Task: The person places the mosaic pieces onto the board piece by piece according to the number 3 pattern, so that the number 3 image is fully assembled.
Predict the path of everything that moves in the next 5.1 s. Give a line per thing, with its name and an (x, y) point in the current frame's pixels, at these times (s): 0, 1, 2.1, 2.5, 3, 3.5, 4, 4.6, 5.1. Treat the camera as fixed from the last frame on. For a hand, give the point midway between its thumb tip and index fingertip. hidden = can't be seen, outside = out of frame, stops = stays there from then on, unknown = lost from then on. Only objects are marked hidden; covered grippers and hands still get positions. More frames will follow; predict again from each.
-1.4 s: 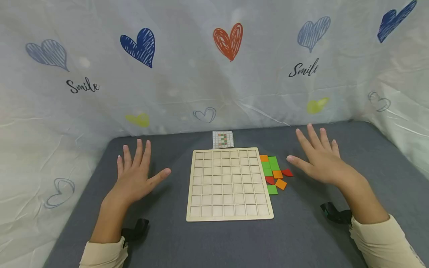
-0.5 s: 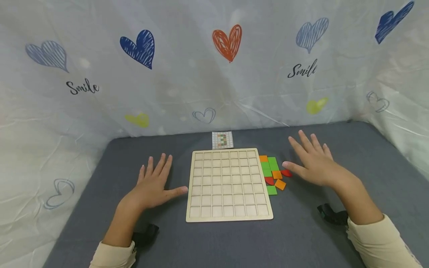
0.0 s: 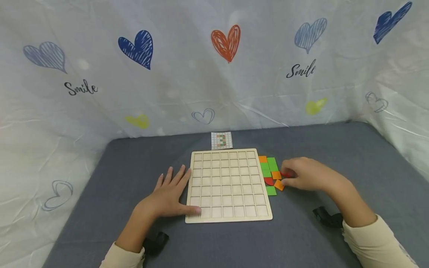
orange square tile: (279, 185) (279, 184) (268, 177) (249, 174) (230, 170) (217, 167) stops
right hand: (281, 182) (281, 189) (267, 181) (249, 178) (231, 172) (218, 169) (215, 167) (217, 165) (222, 166)

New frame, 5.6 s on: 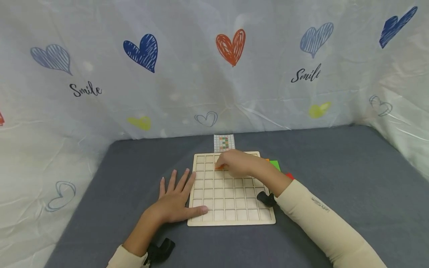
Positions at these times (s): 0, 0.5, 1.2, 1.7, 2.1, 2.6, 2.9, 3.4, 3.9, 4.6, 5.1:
green square tile: (275, 197) (275, 197) (275, 197) (275, 197) (276, 196) (270, 187) (259, 182) (243, 175) (235, 171) (229, 167) (227, 166)
right hand: (221, 171) (229, 178) (256, 186) (277, 201) (280, 199) (269, 190) (258, 184) (242, 175) (233, 172) (227, 169) (225, 168)

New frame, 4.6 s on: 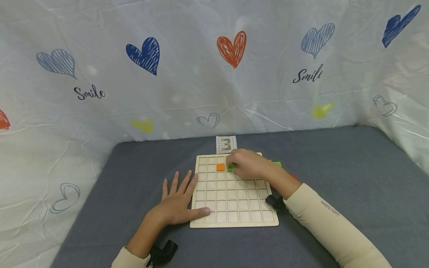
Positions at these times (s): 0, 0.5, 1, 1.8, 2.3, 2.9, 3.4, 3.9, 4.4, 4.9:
right hand: (229, 170) (227, 170) (227, 169) (228, 171) (227, 173) (230, 178) (231, 187) (248, 197) (290, 187) (289, 184)

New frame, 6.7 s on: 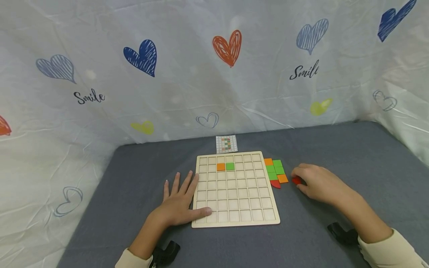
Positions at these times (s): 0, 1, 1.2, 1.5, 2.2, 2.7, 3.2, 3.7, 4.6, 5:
red quarter-circle tile: (296, 180) (280, 172) (273, 171) (263, 169) (245, 166) (240, 166) stops
right hand: (294, 184) (281, 176) (273, 174) (261, 171) (245, 169) (241, 168) (239, 169) (237, 170) (244, 181) (248, 189)

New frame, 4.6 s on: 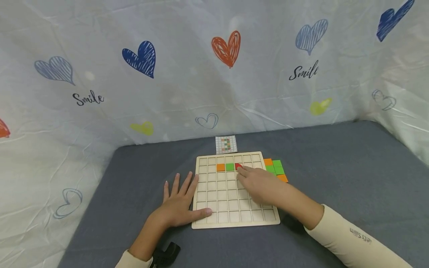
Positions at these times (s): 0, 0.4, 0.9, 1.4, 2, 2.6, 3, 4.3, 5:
green square tile: (272, 177) (272, 177) (272, 177) (272, 177) (277, 182) (275, 185) (267, 180) (241, 176) (240, 175)
red quarter-circle tile: (275, 185) (275, 185) (275, 185) (275, 185) (278, 190) (278, 194) stops
right hand: (243, 182) (247, 190) (266, 200) (274, 181) (280, 185) (280, 188) (268, 182) (246, 177) (246, 177)

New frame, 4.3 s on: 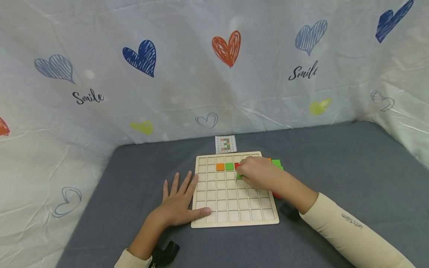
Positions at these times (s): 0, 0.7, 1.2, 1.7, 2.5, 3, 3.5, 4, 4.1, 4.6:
orange square tile: (285, 179) (285, 179) (285, 179) (285, 179) (284, 180) (280, 179) (271, 181) (261, 184) (258, 185) (252, 189)
right hand: (245, 177) (245, 177) (245, 186) (251, 202) (286, 184) (283, 182) (273, 184) (261, 187) (258, 187) (252, 192)

